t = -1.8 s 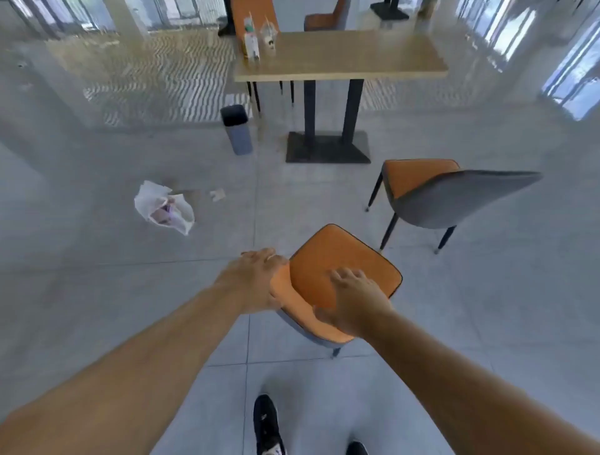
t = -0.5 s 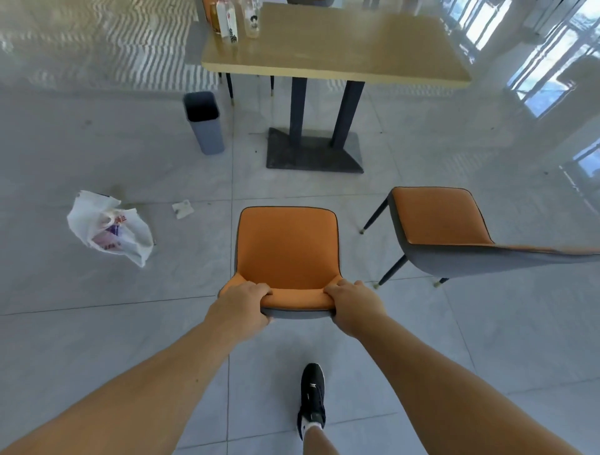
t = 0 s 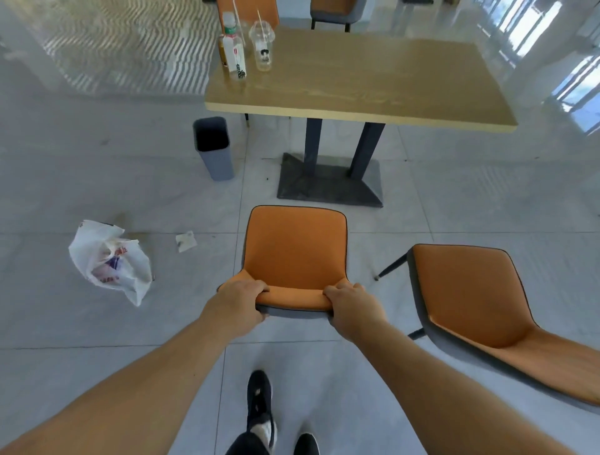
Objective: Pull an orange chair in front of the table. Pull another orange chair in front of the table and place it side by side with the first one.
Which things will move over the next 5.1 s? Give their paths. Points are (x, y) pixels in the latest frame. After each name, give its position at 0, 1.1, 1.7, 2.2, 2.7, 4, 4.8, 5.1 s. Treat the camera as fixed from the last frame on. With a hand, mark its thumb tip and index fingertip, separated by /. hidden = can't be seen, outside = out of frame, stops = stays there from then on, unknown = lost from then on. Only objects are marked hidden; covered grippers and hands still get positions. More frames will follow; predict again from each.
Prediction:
orange chair with gray back: (294, 261) (297, 185) (297, 185) (297, 185) (297, 185) (297, 185) (302, 166) (316, 157)
orange chair with gray back: (487, 314) (487, 314) (487, 314) (513, 315) (528, 321) (458, 166) (438, 159) (426, 152)
left hand: (267, 311)/(270, 294) (394, 191)/(385, 171) outside outside outside (466, 177)/(451, 174) (335, 176)/(338, 178) (349, 177)/(349, 181)
right hand: (330, 305)/(327, 297) (395, 202)/(411, 181) outside outside outside (510, 200)/(492, 187) (423, 192)/(418, 190) (402, 186)/(398, 187)

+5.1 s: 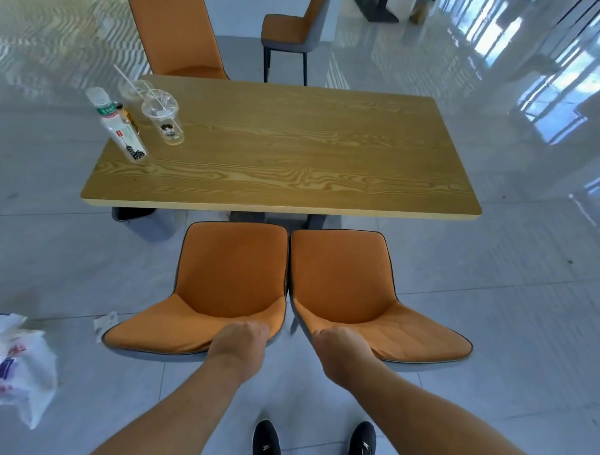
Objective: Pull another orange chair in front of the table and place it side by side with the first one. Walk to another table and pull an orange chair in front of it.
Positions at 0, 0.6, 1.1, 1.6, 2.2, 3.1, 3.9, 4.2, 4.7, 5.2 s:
orange chair with gray back: (220, 291) (184, 360) stops
left hand: (257, 337)/(258, 339) (518, 147)/(480, 98) unknown
right hand: (330, 346)/(327, 341) (552, 165)/(566, 137) unknown

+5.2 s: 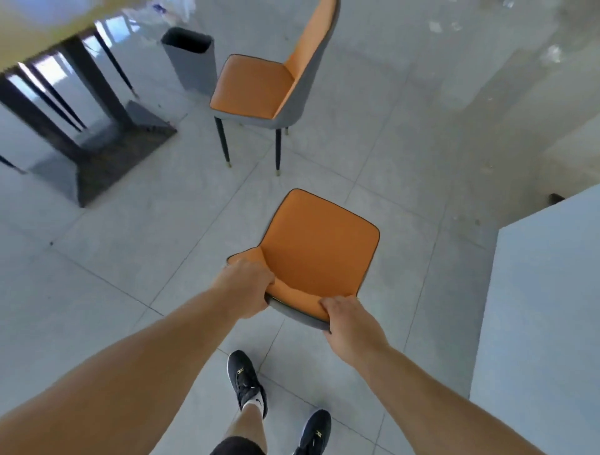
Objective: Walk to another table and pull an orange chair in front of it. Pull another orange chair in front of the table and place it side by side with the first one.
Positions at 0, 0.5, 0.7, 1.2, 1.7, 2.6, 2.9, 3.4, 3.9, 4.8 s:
orange chair with gray back: (314, 258) (158, 221) (115, 204) (55, 148) (32, 136) (139, 76) stops
orange chair with gray back: (272, 84) (272, 84) (272, 84) (272, 84) (272, 84) (272, 84) (272, 84) (282, 65) (232, 68) (167, 50)
left hand: (267, 294)/(267, 295) (142, 263)/(135, 257) (108, 232)/(99, 225) (42, 146)/(32, 142) (48, 120)/(18, 131) outside outside (343, 19)/(322, 23) (262, 39)/(257, 38) (164, 47)/(147, 45)
right hand: (324, 323)/(319, 305) (201, 222)/(188, 219) (158, 182)/(147, 184) (87, 100)/(77, 108) (58, 98)/(54, 88) outside outside (341, 9)/(325, 10) (275, 26)/(262, 29) (182, 27)/(173, 25)

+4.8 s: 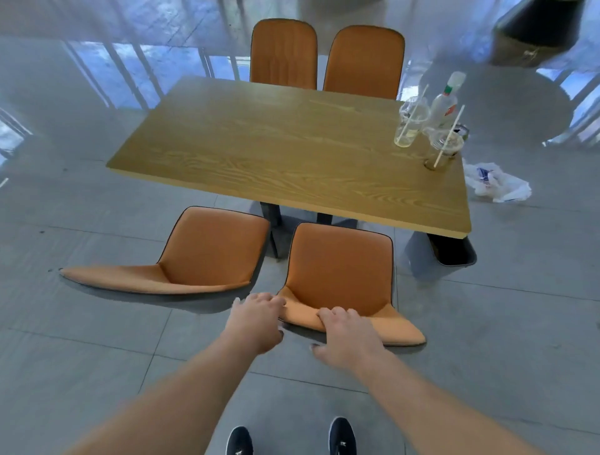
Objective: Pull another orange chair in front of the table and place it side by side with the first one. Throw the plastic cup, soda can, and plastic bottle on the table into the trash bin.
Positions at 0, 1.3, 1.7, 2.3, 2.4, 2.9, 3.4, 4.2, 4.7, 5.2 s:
orange chair with gray back: (345, 281) (372, 262) stops
clear plastic cup with white straw: (442, 150) (442, 150) (442, 150) (442, 150) (442, 150) (442, 150) (442, 150) (442, 150) (443, 161) (499, 186)
left hand: (280, 330)/(283, 301) (305, 191)/(296, 158) outside outside outside outside outside/(570, 32) (452, 173)/(426, 183) (438, 184)/(416, 188) (436, 185)/(416, 190)
right hand: (311, 345)/(322, 319) (322, 201)/(354, 182) outside outside outside outside outside (467, 138)/(437, 118) (464, 157)/(439, 144) (518, 179)/(483, 174)

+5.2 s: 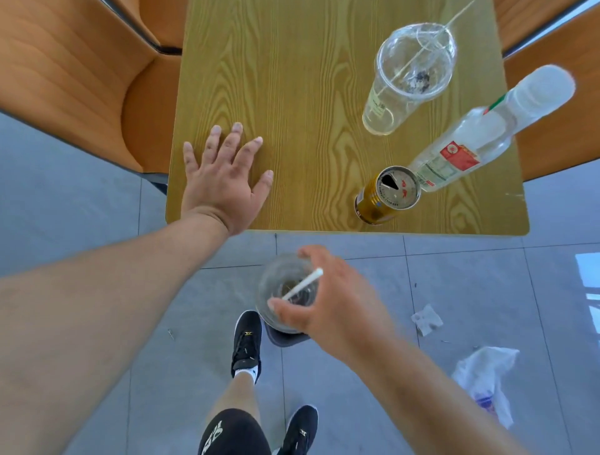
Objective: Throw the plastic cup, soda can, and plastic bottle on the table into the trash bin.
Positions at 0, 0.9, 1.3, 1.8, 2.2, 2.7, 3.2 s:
gold soda can: (387, 194) (341, 230) (324, 275) (324, 275) (324, 275) (324, 275) hidden
plastic bottle with white cap: (483, 134) (483, 134) (483, 134) (411, 169) (315, 310) (311, 294) hidden
clear lidded cup with thin stick: (409, 77) (409, 77) (409, 77) (409, 77) (409, 77) (409, 77) (297, 282)
right hand: (268, 304)/(298, 250) (315, 245)/(348, 199) (347, 261)/(382, 240) (382, 174)/(418, 144) (297, 342)/(317, 275) (367, 48)/(461, 1) (264, 319)/(300, 221)

